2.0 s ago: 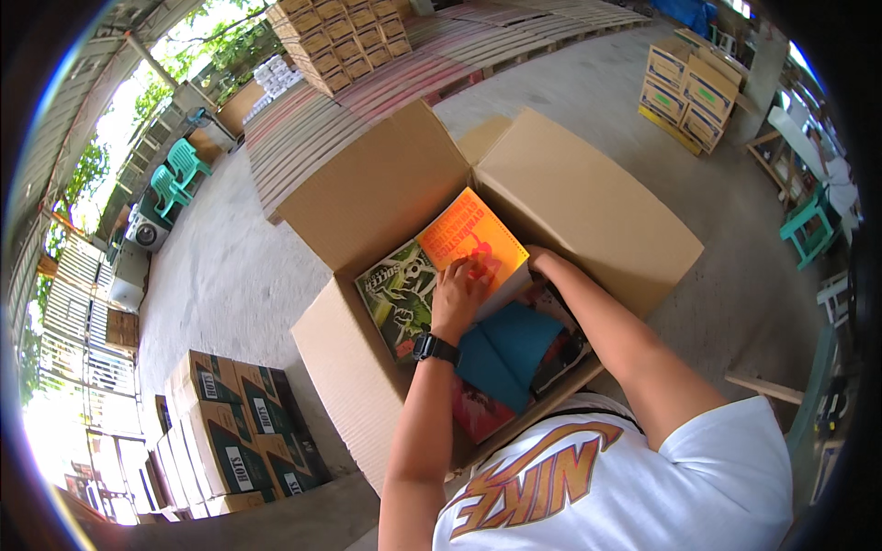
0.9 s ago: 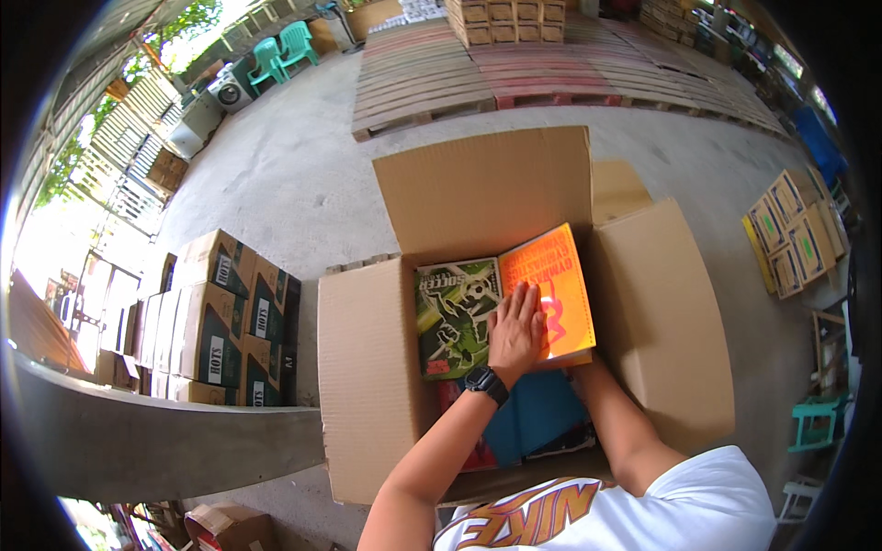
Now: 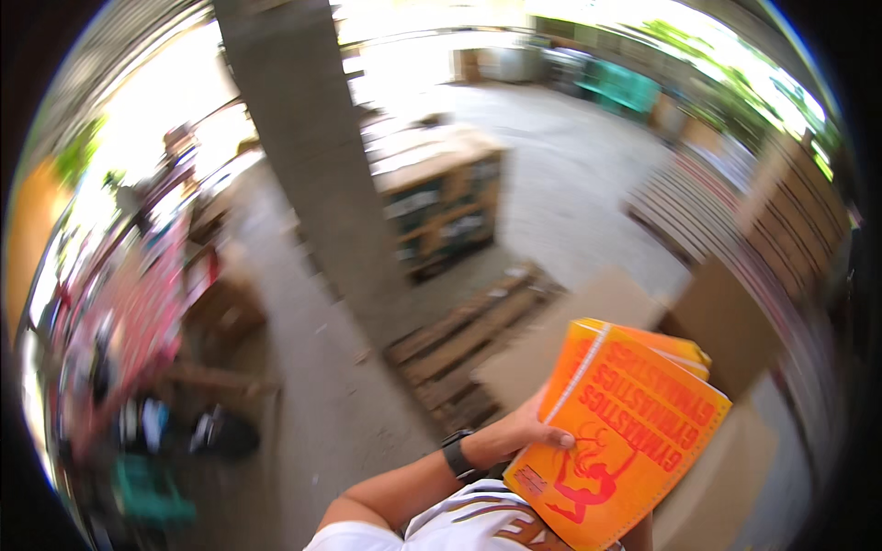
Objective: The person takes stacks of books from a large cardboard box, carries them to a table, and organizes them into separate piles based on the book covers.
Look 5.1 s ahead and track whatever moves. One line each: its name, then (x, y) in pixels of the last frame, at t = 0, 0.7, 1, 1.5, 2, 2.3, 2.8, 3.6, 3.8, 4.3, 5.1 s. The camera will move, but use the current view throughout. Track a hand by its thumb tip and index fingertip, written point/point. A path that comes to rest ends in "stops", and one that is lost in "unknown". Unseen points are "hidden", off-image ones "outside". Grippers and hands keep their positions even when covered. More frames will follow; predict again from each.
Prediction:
stack of orange gymnastics notebooks: (620, 434) (172, 486) (140, 480) (111, 479) (86, 467) (80, 453) (71, 433) (77, 428) stops
wooden bookend with green label: hidden hidden (81, 375) (81, 375) (81, 375) (81, 375) (81, 375) (81, 375) (81, 375) (87, 374) (96, 349)
left hand: (575, 431)/(577, 374) (201, 517)/(212, 493) (158, 520)/(161, 498) (126, 516)/(130, 504) (98, 499)/(102, 493) (86, 489)/(91, 488) (59, 445)/(61, 437) (77, 427)/(77, 415) (77, 428)/(75, 423) (81, 441)/(81, 436) (77, 441)/(79, 440)
right hand: (623, 402)/(611, 389) (174, 420)/(179, 424) (150, 463)/(153, 437) (114, 463)/(116, 455) (90, 449)/(93, 441) (84, 431)/(88, 425) (89, 422)/(94, 419) (91, 416)/(96, 419) (96, 422)/(101, 422) (83, 373)/(86, 364) (85, 349)/(87, 344)

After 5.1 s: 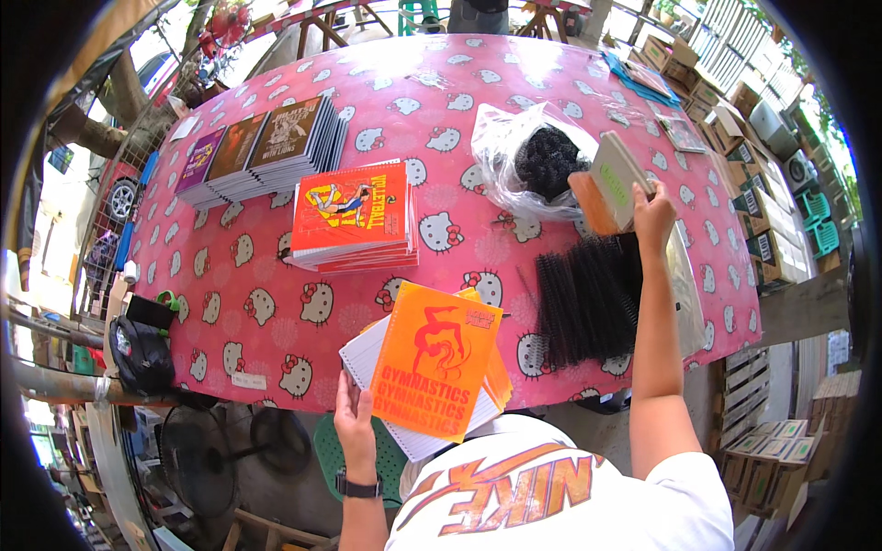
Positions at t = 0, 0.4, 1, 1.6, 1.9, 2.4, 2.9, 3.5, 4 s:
stack of orange gymnastics notebooks: (433, 365) (426, 370) (480, 314) (475, 200) (463, 200) (480, 208) hidden hidden hidden
left hand: (371, 398)/(346, 373) (365, 399)/(371, 373) (444, 348)/(448, 318) (452, 223)/(428, 193) (450, 221)/(415, 184) (562, 402)/(571, 384) (686, 513)/(696, 507) (770, 461)/(775, 458) (785, 454)/(788, 452)
right hand: (635, 184)/(649, 181) (603, 213)/(622, 195) (515, 317)/(507, 292) (509, 205)/(504, 192) (492, 193)/(500, 172) (580, 373)/(577, 364) (684, 515)/(685, 509) (734, 512)/(733, 510) (777, 508)/(773, 506)

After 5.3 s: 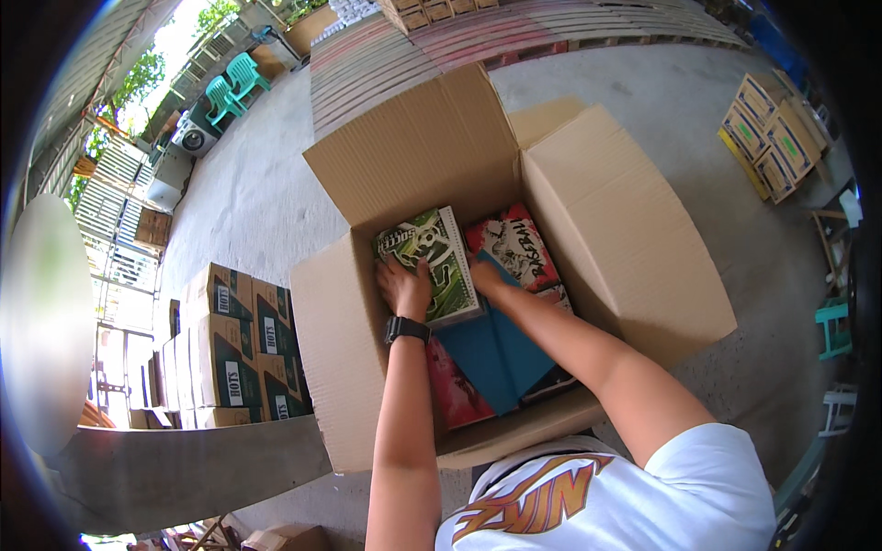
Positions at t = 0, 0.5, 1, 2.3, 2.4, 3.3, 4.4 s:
stack of green soccer notebooks: (430, 266) (425, 267) (426, 270) (446, 264) (449, 266) (362, 483) outside
left hand: (422, 261)/(384, 254) (422, 267)/(393, 256) (423, 263)/(399, 254) (423, 263)/(423, 260) (422, 263)/(434, 260) (344, 514)/(341, 476) outside
right hand: (465, 252)/(468, 263) (458, 258)/(454, 273) (466, 249)/(450, 264) (483, 239)/(467, 252) (486, 245)/(472, 256) (401, 460)/(394, 398) outside

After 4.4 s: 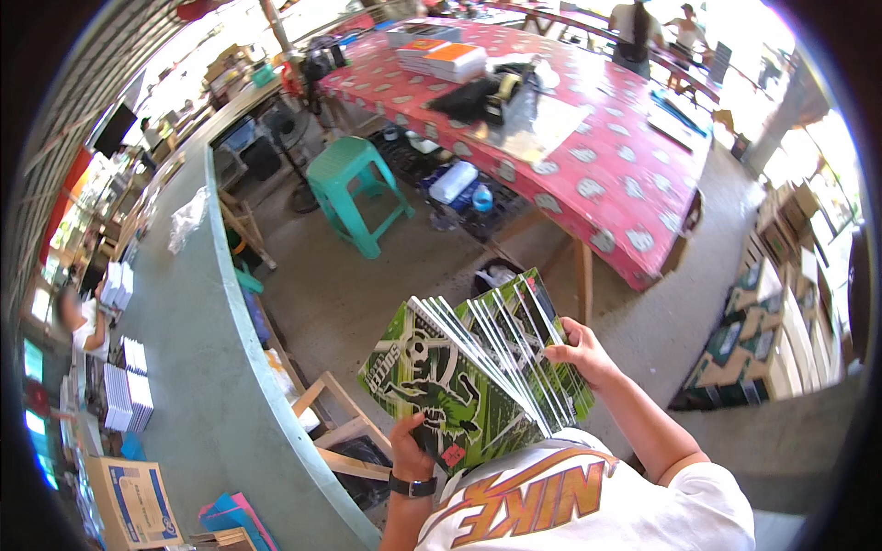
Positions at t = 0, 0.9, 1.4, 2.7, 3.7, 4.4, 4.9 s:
stack of green soccer notebooks: (471, 375) (359, 133) (392, 34) (394, 38) (438, 42) (437, 30) (437, 30)
left hand: (416, 415)/(423, 394) (319, 150)/(328, 147) (392, 43)/(397, 43) (363, 50)/(376, 49) (421, 32)/(425, 40) (388, 26)/(392, 27) (437, 71)/(443, 68)
right hand: (547, 354)/(544, 335) (417, 127)/(425, 126) (442, 89)/(458, 92) (396, 42)/(405, 36) (453, 35)/(464, 46) (454, 43)/(463, 49) (369, 208)/(365, 210)

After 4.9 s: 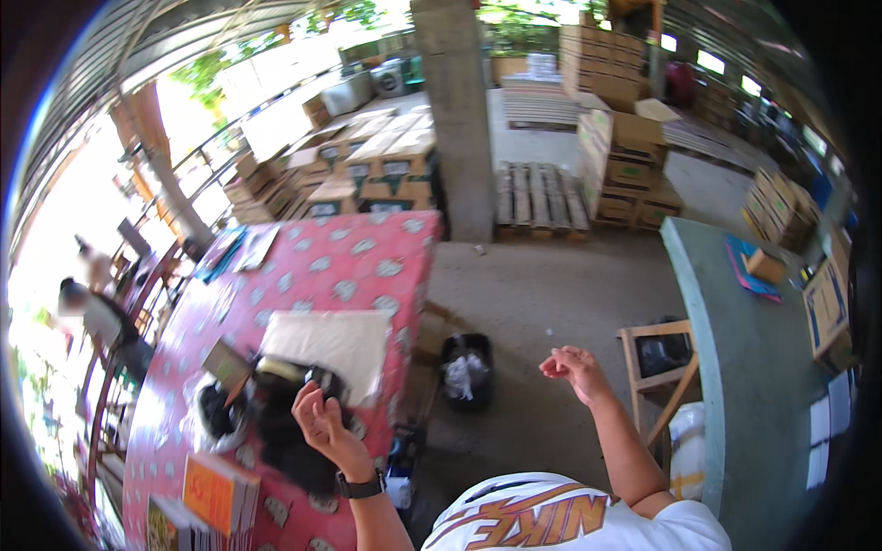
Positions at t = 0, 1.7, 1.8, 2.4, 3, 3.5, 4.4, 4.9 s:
blue plastic sheet: hidden (624, 101) (624, 101) (621, 139) (642, 85) (705, 150) (762, 259) (754, 252)
brown wooden bookend: (765, 266) (765, 266) (765, 266) (765, 266) (765, 266) (765, 266) (797, 240) (771, 253)
left hand: (331, 403)/(322, 397) (618, 114)/(616, 105) (621, 115)/(619, 106) (620, 127)/(619, 123) (624, 100)/(614, 97) (692, 143)/(689, 149) (769, 276)/(780, 272) (740, 208)/(746, 207)
right hand: (554, 358)/(556, 368) (667, 146)/(668, 149) (666, 143)/(667, 146) (614, 130)/(613, 127) (656, 93)/(659, 97) (717, 176)/(721, 183) (784, 249)/(791, 263) (758, 281)/(771, 289)

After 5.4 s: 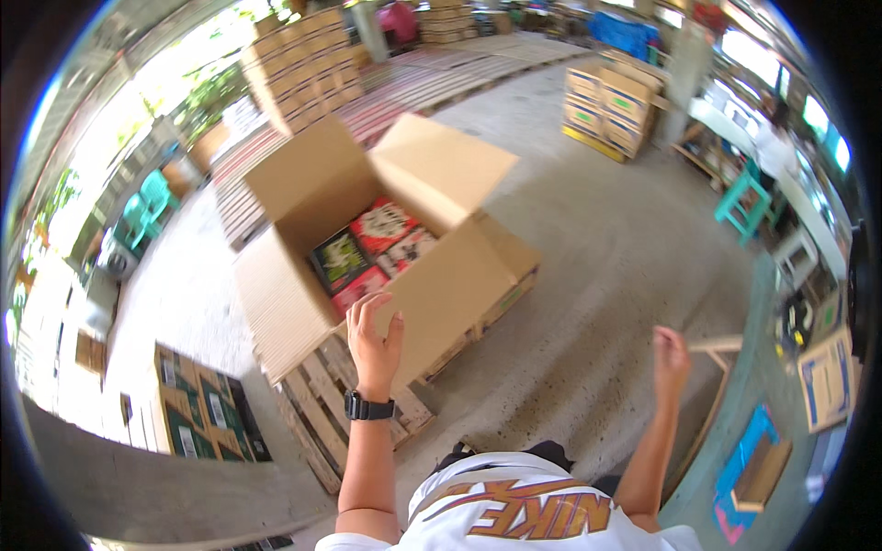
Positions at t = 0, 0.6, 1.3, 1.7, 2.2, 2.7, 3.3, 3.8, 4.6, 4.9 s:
stack of red baseball notebooks: (383, 226) (383, 226) (384, 247) (387, 245) (381, 239) (371, 225) (292, 241) (286, 316) (287, 330) (310, 306)
left hand: (395, 318)/(384, 296) (370, 349)/(360, 331) (367, 342)/(355, 334) (365, 344)/(354, 334) (366, 336)/(354, 326) (337, 310)/(317, 292) (268, 276)/(278, 270) (268, 367)/(276, 353) (286, 383)/(292, 375) (296, 380)/(300, 371)
right hand: (660, 336)/(660, 331) (394, 221)/(407, 213) (402, 251)/(408, 238) (385, 240)/(389, 246) (379, 232)/(393, 225) (371, 222)/(379, 210) (286, 223)/(294, 204) (284, 274)/(282, 281) (310, 233)/(291, 233) (282, 327)/(275, 334)

